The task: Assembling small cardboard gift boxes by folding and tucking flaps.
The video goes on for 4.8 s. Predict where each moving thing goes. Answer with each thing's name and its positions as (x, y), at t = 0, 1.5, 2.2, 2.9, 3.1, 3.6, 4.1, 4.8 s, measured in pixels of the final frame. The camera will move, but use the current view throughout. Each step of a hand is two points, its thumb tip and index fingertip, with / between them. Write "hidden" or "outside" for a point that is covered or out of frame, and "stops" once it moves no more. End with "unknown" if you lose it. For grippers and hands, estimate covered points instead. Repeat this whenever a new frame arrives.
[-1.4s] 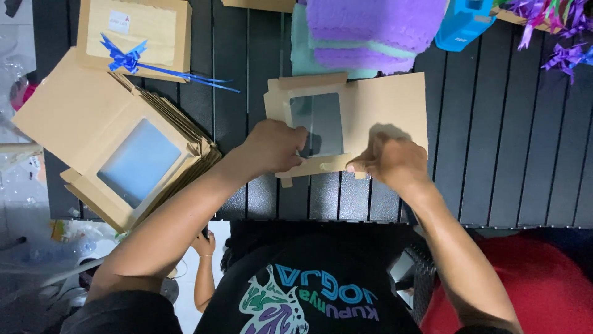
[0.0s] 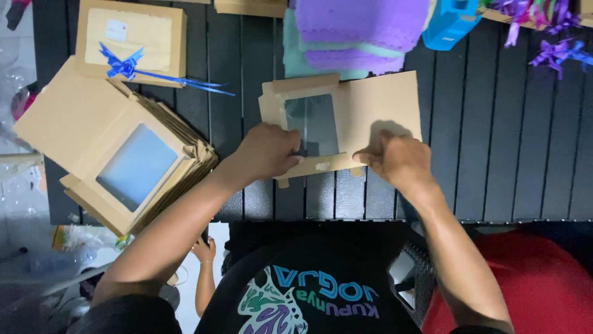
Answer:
left hand: (295, 157)/(291, 147) (294, 184)/(290, 157) (309, 175)/(302, 171) (302, 161)/(293, 157) (301, 160)/(294, 154) (302, 166)/(292, 155) (301, 159)/(291, 152) (301, 157)/(292, 151)
right hand: (356, 158)/(377, 147) (353, 169)/(372, 150) (349, 166)/(349, 165) (291, 171)/(316, 152) (304, 176)/(330, 147) (360, 169)/(371, 144) (315, 167)/(349, 144) (301, 166)/(335, 142)

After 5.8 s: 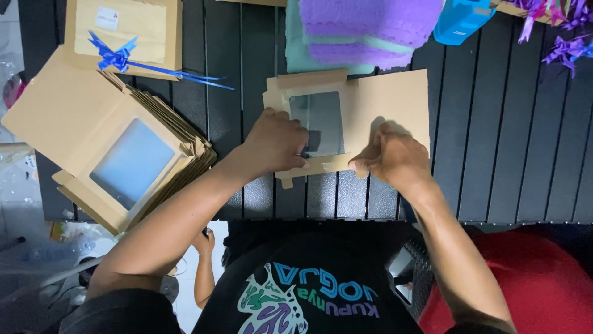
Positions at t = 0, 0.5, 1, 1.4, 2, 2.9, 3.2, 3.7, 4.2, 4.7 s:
brown cardboard gift box blank with clear window: (348, 122) (348, 121) (346, 121) (348, 122) (348, 122) (354, 126) (370, 152) (295, 116) (289, 134) (291, 129)
left hand: (302, 164)/(291, 151) (303, 164)/(291, 150) (301, 163)/(289, 152) (301, 174)/(292, 155) (285, 177)/(286, 156) (287, 92)/(293, 78) (284, 140)/(287, 134) (281, 206)/(281, 200) (310, 206)/(314, 196) (324, 186)/(325, 184)
right hand: (354, 162)/(373, 153) (357, 162)/(364, 163) (360, 164)/(375, 167) (360, 158)/(375, 166) (357, 158)/(377, 166) (367, 169)/(376, 169) (384, 192)/(407, 188) (370, 165)/(381, 141) (384, 171)/(377, 165) (357, 191)/(356, 177)

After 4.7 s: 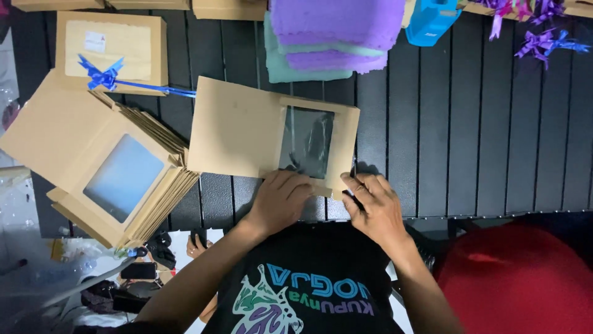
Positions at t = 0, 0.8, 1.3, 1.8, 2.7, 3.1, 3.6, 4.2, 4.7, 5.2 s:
brown cardboard gift box blank with clear window: (275, 136) (274, 134) (273, 134) (273, 134) (273, 139) (278, 152) (318, 106) (321, 106) stops
left hand: (310, 189)/(311, 187) (331, 164)/(319, 170) (335, 164)/(324, 163) (317, 99)/(322, 86) (323, 100)/(319, 90) (334, 148)/(331, 124) (290, 187)/(294, 162) (273, 170)/(277, 167) (284, 167)/(272, 161) (276, 164)/(265, 149)
right hand: (343, 193)/(341, 179) (341, 177)/(356, 182) (348, 178)/(357, 186) (345, 114)/(346, 103) (345, 133)/(347, 105) (346, 129)/(334, 126) (364, 157)/(388, 133) (343, 182)/(341, 171) (333, 170)/(347, 170) (326, 169)/(346, 157)

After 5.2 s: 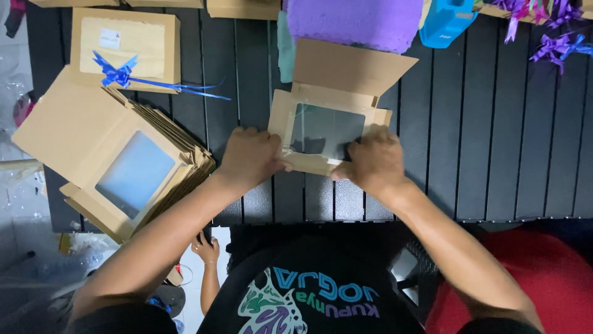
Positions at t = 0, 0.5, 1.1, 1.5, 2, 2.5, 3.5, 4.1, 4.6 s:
left hand: (284, 163)/(273, 147) (297, 180)/(293, 164) (296, 162)/(291, 149) (293, 159)/(289, 148) (294, 157)/(291, 146) (294, 161)/(292, 150) (298, 155)/(293, 148) (294, 162)/(292, 145) (294, 163)/(293, 147)
right hand: (335, 169)/(356, 156) (349, 180)/(351, 170) (361, 166)/(355, 163) (320, 186)/(314, 174) (298, 181)/(289, 170) (341, 183)/(329, 171) (319, 180)/(307, 172) (346, 185)/(338, 170) (374, 187)/(370, 158)

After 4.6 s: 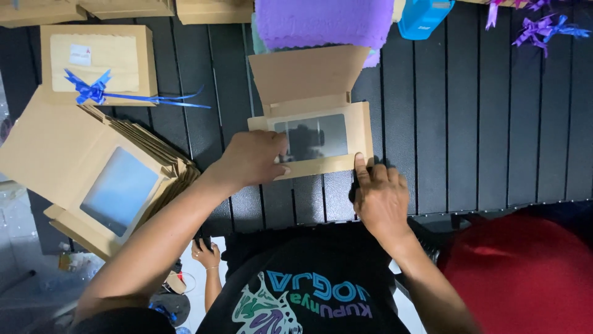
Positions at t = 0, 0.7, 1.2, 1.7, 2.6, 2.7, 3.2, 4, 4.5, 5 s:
brown cardboard gift box blank with clear window: (310, 110) (319, 148) (341, 139) (333, 129) (334, 129) (331, 129) (326, 128) stops
left hand: (282, 168)/(280, 151) (270, 184)/(267, 167) (266, 118)/(266, 93) (276, 192)/(287, 171) (262, 178)/(267, 167) (270, 184)/(267, 167) (275, 174)/(266, 174) (269, 180)/(264, 166) (275, 188)/(269, 169) (279, 168)/(272, 163)
right hand: (365, 186)/(359, 157) (356, 154)/(363, 149) (360, 179)/(359, 177) (331, 184)/(335, 170) (349, 175)/(351, 174) (341, 171)/(349, 173) (314, 173)/(337, 164) (286, 166)/(303, 155) (327, 178)/(342, 154) (321, 167)/(315, 161)

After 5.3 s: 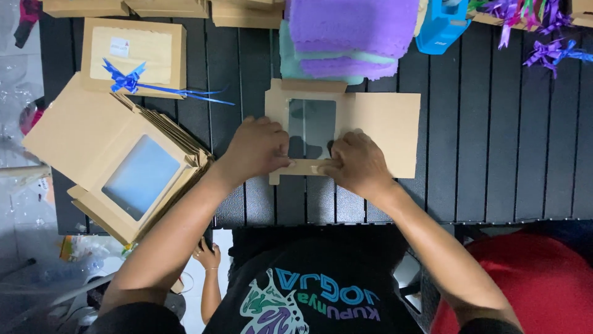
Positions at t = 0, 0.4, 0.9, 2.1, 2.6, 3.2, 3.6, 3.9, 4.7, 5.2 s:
brown cardboard gift box blank with clear window: (343, 133) (346, 134) (345, 133) (341, 127) (342, 127) (340, 125) (342, 126) (342, 128) (361, 156) (287, 118)
left hand: (290, 163)/(282, 153) (294, 158)/(283, 148) (294, 162)/(286, 141) (304, 168)/(285, 160) (303, 165)/(285, 161) (277, 184)/(276, 173) (283, 171)/(274, 171) (283, 173)/(273, 173) (269, 154)/(272, 149) (316, 213)/(321, 205)
right hand: (326, 165)/(337, 162) (283, 175)/(308, 145) (325, 173)/(348, 140) (321, 195)/(349, 165) (288, 208)/(296, 185) (289, 183)/(295, 179) (284, 181)/(303, 179) (294, 180)/(306, 181) (307, 227)/(319, 227) (352, 172)/(358, 151)

